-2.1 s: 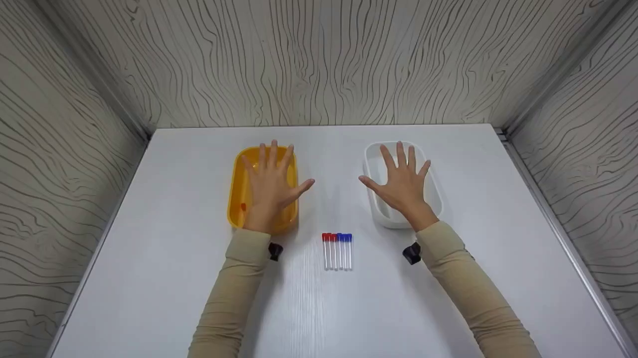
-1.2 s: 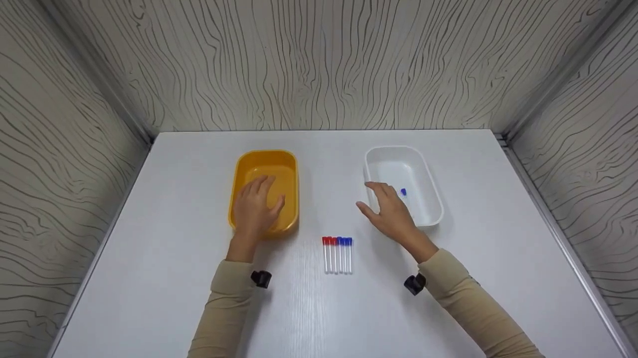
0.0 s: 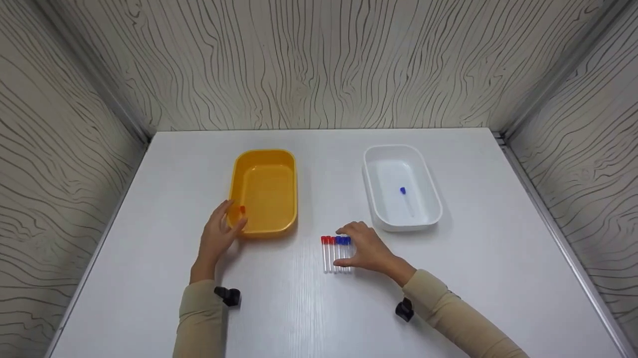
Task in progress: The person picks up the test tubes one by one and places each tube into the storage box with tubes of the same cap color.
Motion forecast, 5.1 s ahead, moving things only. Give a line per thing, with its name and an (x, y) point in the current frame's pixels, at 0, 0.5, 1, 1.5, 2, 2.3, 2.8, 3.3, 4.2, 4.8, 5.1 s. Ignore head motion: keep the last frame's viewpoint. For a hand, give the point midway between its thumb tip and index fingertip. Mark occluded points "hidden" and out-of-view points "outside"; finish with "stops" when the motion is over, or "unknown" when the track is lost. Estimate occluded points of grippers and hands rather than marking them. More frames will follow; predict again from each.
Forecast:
red-capped test tube: (329, 254) (329, 254) (329, 254) (329, 254) (329, 241) (318, 229) (306, 210) (296, 205) (257, 200) stops
right hand: (343, 257) (339, 264) (340, 262) (338, 261) (334, 250) (323, 239) (311, 219) (302, 213) (305, 211) (315, 226) (318, 247)

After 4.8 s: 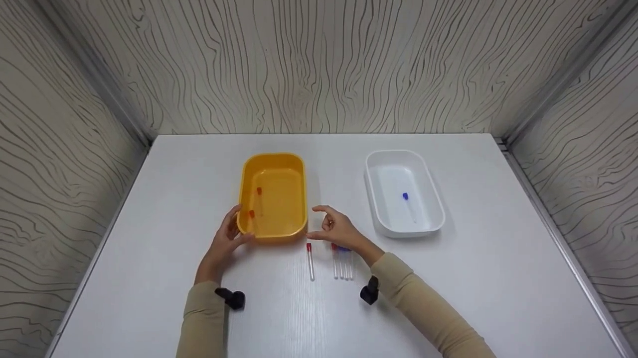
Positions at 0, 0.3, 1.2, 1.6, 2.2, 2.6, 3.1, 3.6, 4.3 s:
red-capped test tube: (310, 262) (310, 262) (311, 262) (310, 262) (312, 250) (312, 242) (307, 227) (302, 215) (299, 206)
right hand: (317, 231) (319, 253) (318, 270) (316, 269) (316, 258) (317, 251) (312, 235) (308, 223) (305, 213)

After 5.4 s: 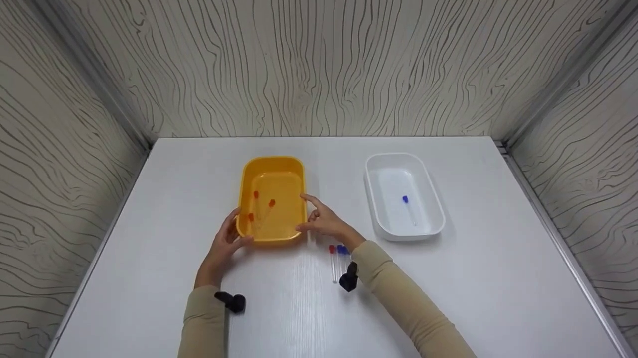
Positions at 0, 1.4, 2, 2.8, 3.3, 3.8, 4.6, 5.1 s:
red-capped test tube: (334, 264) (334, 264) (334, 264) (332, 264) (331, 263) (329, 258) (321, 238) (314, 224)
right hand: (307, 219) (328, 257) (338, 270) (338, 273) (337, 271) (335, 265) (327, 245) (319, 231)

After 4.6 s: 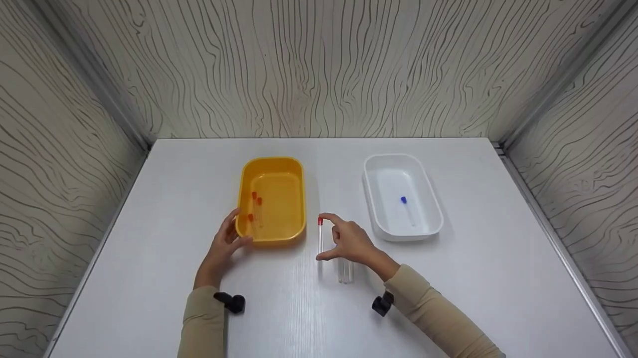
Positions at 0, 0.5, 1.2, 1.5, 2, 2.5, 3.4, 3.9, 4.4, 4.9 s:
red-capped test tube: (320, 237) (313, 222) (303, 214) (299, 213) (298, 213) (269, 221) stops
right hand: (326, 245) (318, 231) (308, 224) (305, 223) (304, 222) (304, 224) (311, 230) (325, 241) (356, 243) (390, 239)

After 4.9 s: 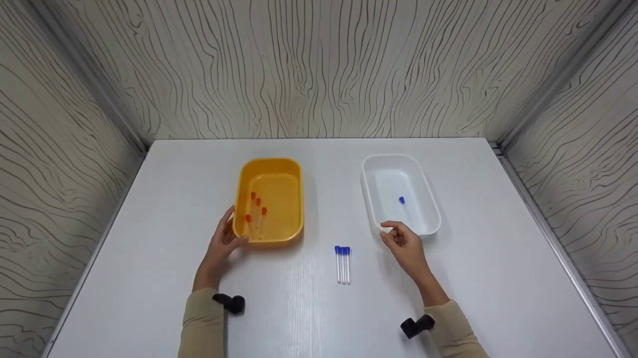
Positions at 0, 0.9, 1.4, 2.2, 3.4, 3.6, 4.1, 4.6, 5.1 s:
blue-capped test tube: (338, 265) (338, 265) (338, 265) (338, 265) (338, 265) (338, 265) (338, 264) (336, 261) (347, 248)
left hand: (248, 229) (231, 237) (255, 249) (303, 268) (346, 272) (346, 273) (346, 273) (345, 270) (355, 258)
right hand: (388, 239) (441, 231) (440, 228) stops

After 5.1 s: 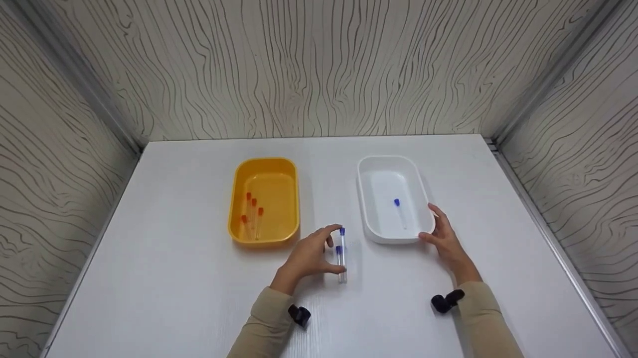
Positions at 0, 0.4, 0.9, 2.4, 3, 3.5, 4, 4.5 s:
blue-capped test tube: (343, 248) (361, 235) (372, 212) (395, 228) stops
left hand: (352, 257) (369, 243) (381, 221) (380, 215) (373, 224) (366, 234) (356, 252) (348, 264)

